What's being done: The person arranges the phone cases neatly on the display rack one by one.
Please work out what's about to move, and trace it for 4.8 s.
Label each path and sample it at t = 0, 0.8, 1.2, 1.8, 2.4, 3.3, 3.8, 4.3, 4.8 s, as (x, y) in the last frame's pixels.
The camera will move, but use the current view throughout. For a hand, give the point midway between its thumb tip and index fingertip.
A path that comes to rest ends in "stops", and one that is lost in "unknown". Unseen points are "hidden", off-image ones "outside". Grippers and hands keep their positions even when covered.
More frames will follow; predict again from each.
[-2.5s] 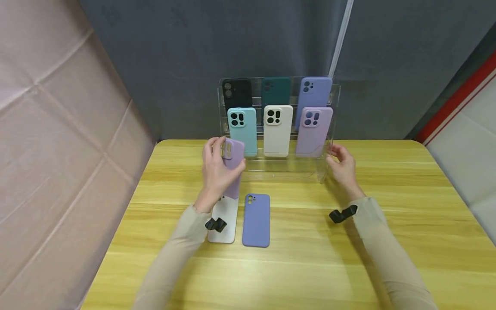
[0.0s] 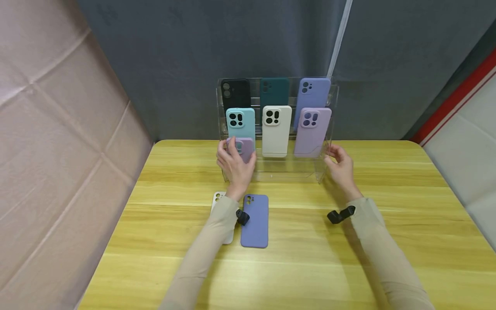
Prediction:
white phone case: (222, 218) (222, 218) (222, 218) (222, 218) (222, 217) (226, 202) (238, 187) (254, 167) (264, 150)
left hand: (244, 143) (229, 153) (222, 170) (222, 194) (227, 202) (229, 186) (239, 170) (255, 151) (263, 136)

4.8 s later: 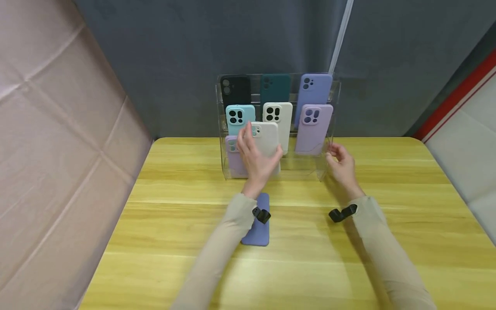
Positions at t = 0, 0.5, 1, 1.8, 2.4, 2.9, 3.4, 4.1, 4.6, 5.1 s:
white phone case: (265, 148) (278, 148) (277, 151) (276, 152) (276, 152) (276, 153) stops
left hand: (264, 133) (279, 134) (281, 138) (280, 138) (279, 142) (265, 151) (264, 159) (266, 159) (278, 145) (270, 155)

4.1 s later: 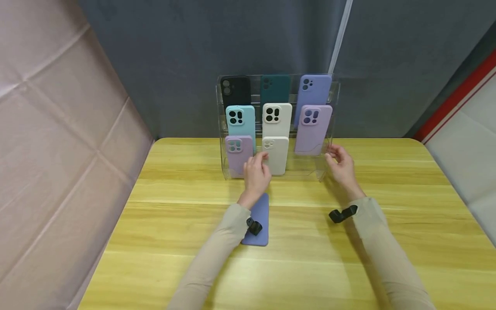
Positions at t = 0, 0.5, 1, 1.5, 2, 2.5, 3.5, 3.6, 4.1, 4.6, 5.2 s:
periwinkle blue phone case: (256, 219) (256, 219) (256, 219) (256, 219) (256, 219) (255, 219) (265, 210) (269, 206) (293, 181) (309, 160) (313, 142)
left hand: (266, 159) (277, 145) (270, 155) (266, 178) (261, 194) (262, 201) (272, 193) (277, 188) (302, 162) (318, 143) (324, 125)

